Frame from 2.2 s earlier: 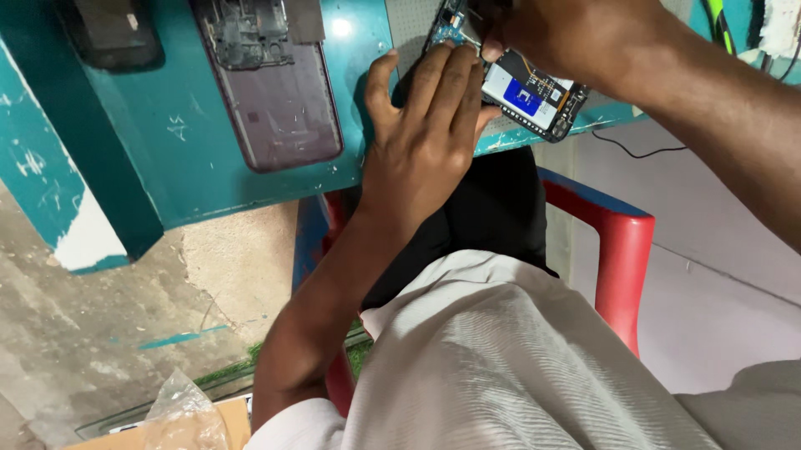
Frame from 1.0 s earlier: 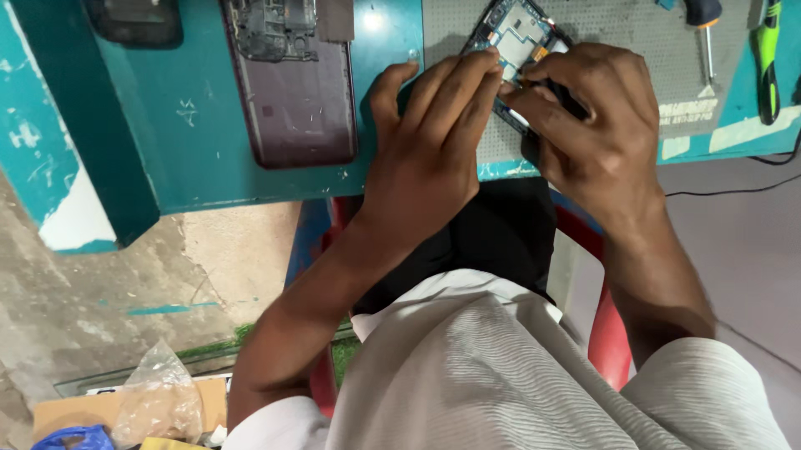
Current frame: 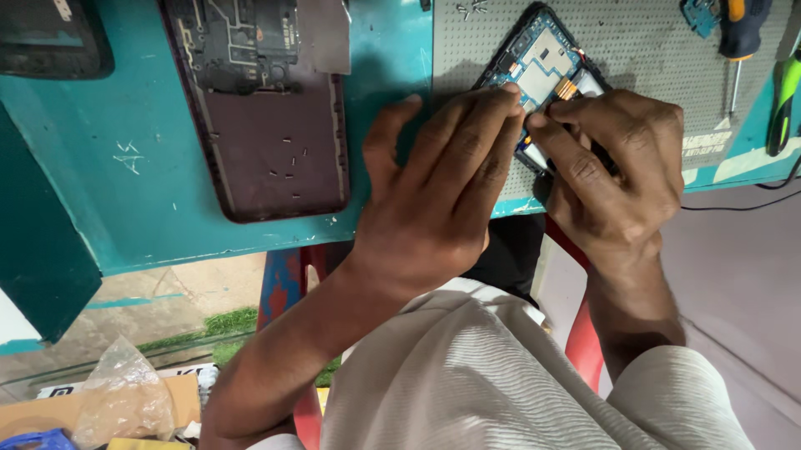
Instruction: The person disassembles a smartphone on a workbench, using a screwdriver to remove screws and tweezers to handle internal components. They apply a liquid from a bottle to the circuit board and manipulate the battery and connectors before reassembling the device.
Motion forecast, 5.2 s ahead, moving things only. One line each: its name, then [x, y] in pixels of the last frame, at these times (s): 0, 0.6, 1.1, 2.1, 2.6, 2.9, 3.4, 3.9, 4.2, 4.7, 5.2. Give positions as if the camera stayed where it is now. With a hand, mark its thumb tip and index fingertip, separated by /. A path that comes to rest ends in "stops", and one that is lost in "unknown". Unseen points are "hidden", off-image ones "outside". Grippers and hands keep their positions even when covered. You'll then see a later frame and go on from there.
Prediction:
left hand: [489, 155]/[508, 109] [492, 155]/[506, 108] [493, 153]/[509, 106] [496, 153]/[505, 107] [500, 155]/[513, 108] [497, 156]/[510, 107] [500, 154]/[507, 113] [500, 159]/[514, 110] [506, 152]/[511, 113] [494, 146]/[499, 112] [494, 149]/[497, 117]
right hand: [548, 116]/[535, 115] [540, 124]/[540, 113] [543, 126]/[543, 119] [543, 129]/[541, 112] [543, 129]/[546, 115] [545, 126]/[543, 111] [538, 126]/[540, 117] [536, 123]/[546, 128] [556, 137]/[552, 125] [548, 148]/[554, 127] [531, 140]/[551, 145]

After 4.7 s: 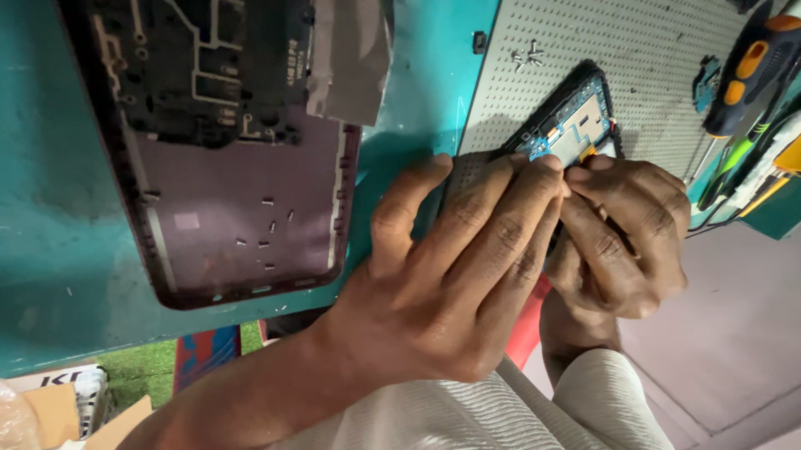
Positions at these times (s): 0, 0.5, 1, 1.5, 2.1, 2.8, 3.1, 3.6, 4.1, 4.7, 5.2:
opened smartphone with exposed battery and circuit board: [578, 150] [574, 156] [593, 218] [624, 288] [539, 349] outside outside outside outside outside outside
left hand: [521, 225]/[532, 188] [517, 224]/[527, 191] [521, 274]/[552, 233] [524, 315]/[514, 224] [501, 315]/[504, 288] outside outside outside outside outside outside
right hand: [552, 207]/[563, 187] [536, 196]/[559, 206] [529, 258]/[570, 228] [566, 351]/[633, 349] [531, 401]/[603, 400] outside unknown

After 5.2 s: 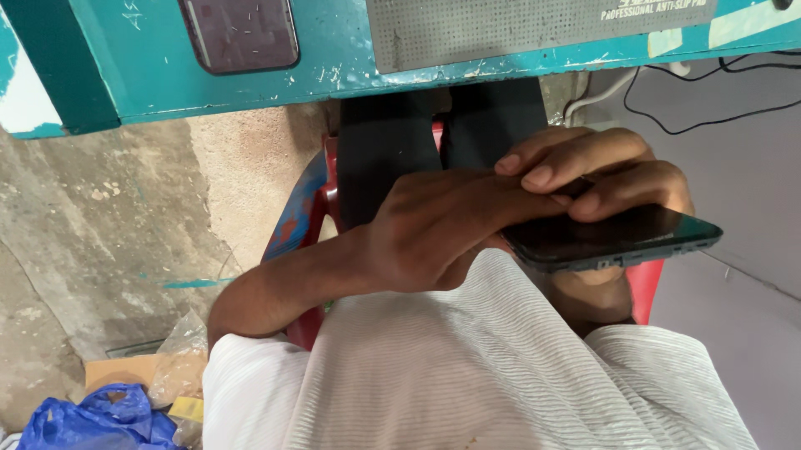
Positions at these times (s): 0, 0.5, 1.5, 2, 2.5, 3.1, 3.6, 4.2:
opened smartphone with exposed battery and circuit board: [607, 233] [605, 246] [605, 238] [603, 226] [595, 193] [596, 201] [544, 125] [493, 114]
left hand: [535, 251]/[554, 202] [533, 226]/[564, 211] [528, 210]/[560, 198] [531, 230]/[551, 191] [517, 202]/[538, 167] [526, 212]/[542, 173] [489, 149]/[496, 121] [460, 109]/[477, 92]
right hand: [604, 237]/[585, 198] [600, 241]/[588, 221] [597, 228]/[584, 212] [582, 227]/[586, 192] [538, 204]/[577, 163] [560, 210]/[578, 168] [520, 153]/[557, 77] [504, 174]/[531, 103]

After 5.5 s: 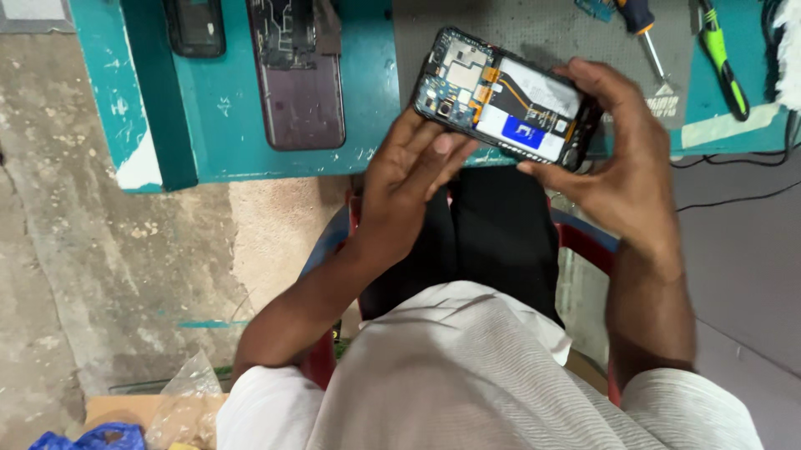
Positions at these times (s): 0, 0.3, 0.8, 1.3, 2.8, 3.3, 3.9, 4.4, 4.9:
opened smartphone with exposed battery and circuit board: [506, 100] [524, 79] [508, 82] [502, 69] [496, 70] [497, 72] [499, 72] [503, 72] [499, 64]
left hand: [446, 142]/[441, 95] [459, 131]/[437, 67] [472, 123]/[453, 73] [476, 118]/[456, 69] [471, 117]/[456, 66] [473, 119]/[458, 68] [476, 121]/[461, 72] [475, 124]/[460, 76] [464, 97]/[455, 61]
right hand: [521, 168]/[578, 69] [545, 134]/[601, 38] [540, 151]/[566, 48] [502, 66]/[497, 19] [501, 53]/[495, 37] [495, 70]/[486, 44] [491, 70]/[490, 48] [503, 62]/[504, 29] [496, 48]/[491, 32]

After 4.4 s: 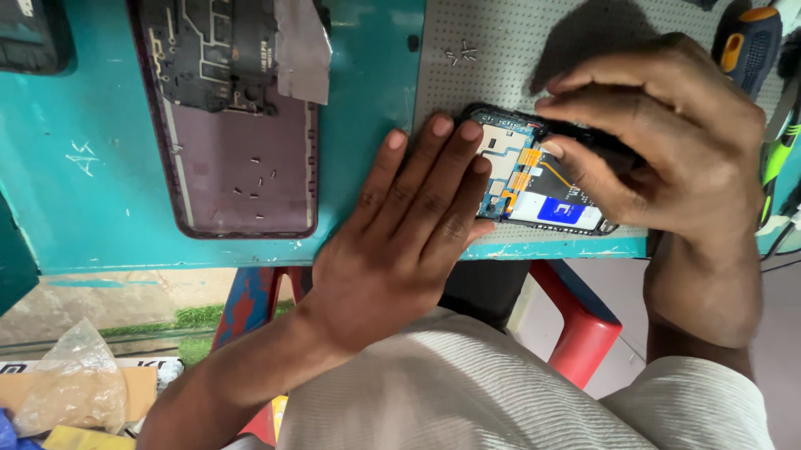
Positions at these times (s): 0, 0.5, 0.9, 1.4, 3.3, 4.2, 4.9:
opened smartphone with exposed battery and circuit board: [541, 170] [541, 169] [537, 167] [535, 177] [552, 184] [558, 173] [553, 176]
left hand: [488, 230]/[478, 161] [484, 212]/[481, 161] [496, 142]/[507, 116] [483, 144]/[496, 106] [511, 156]/[491, 120] [496, 149]/[475, 114] [485, 145]/[461, 117]
right hand: [540, 145]/[557, 106] [536, 125]/[537, 109] [585, 100]/[564, 96] [565, 116]/[559, 101] [650, 139]/[667, 106] [746, 77]/[772, 41] [640, 255]/[657, 202]

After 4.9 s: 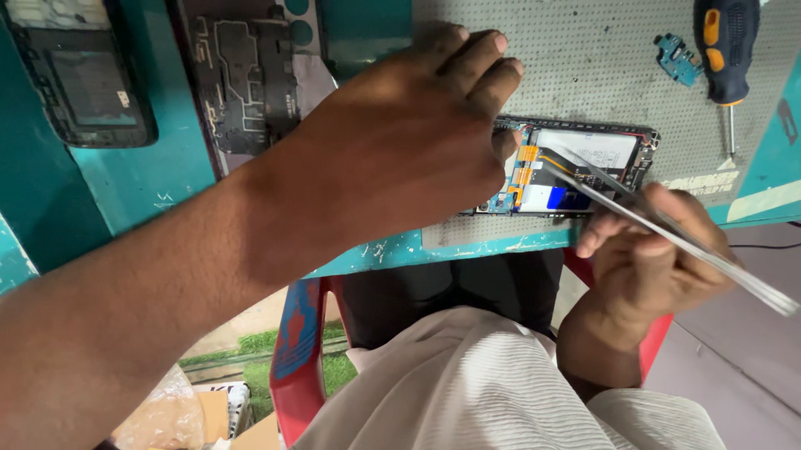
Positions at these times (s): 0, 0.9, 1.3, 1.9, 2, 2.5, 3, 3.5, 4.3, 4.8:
opened smartphone with exposed battery and circuit board: [559, 167] [566, 167] [566, 168] [564, 169] [562, 171] [563, 171] [565, 169] [566, 169] [575, 173] [536, 175]
metal tweezers: [663, 228] [585, 221] [584, 221] [577, 218] [575, 220] [578, 224] [590, 219] [592, 219] [684, 101] [641, 49]
left hand: [484, 146]/[460, 123] [483, 141]/[448, 119] [470, 143]/[452, 120] [479, 120]/[477, 90] [489, 107]/[474, 95] [476, 119]/[469, 109] [482, 123]/[466, 114] [483, 118]/[468, 106] [492, 149]/[492, 98] [448, 162]/[509, 84]
right hand: [652, 236]/[665, 182] [577, 222]/[594, 205] [575, 218]/[587, 200] [564, 218]/[577, 205] [563, 221]/[577, 208] [570, 227]/[581, 211] [581, 214]/[600, 196] [587, 217]/[601, 200] [685, 120]/[676, 106] [591, 150]/[608, 127]

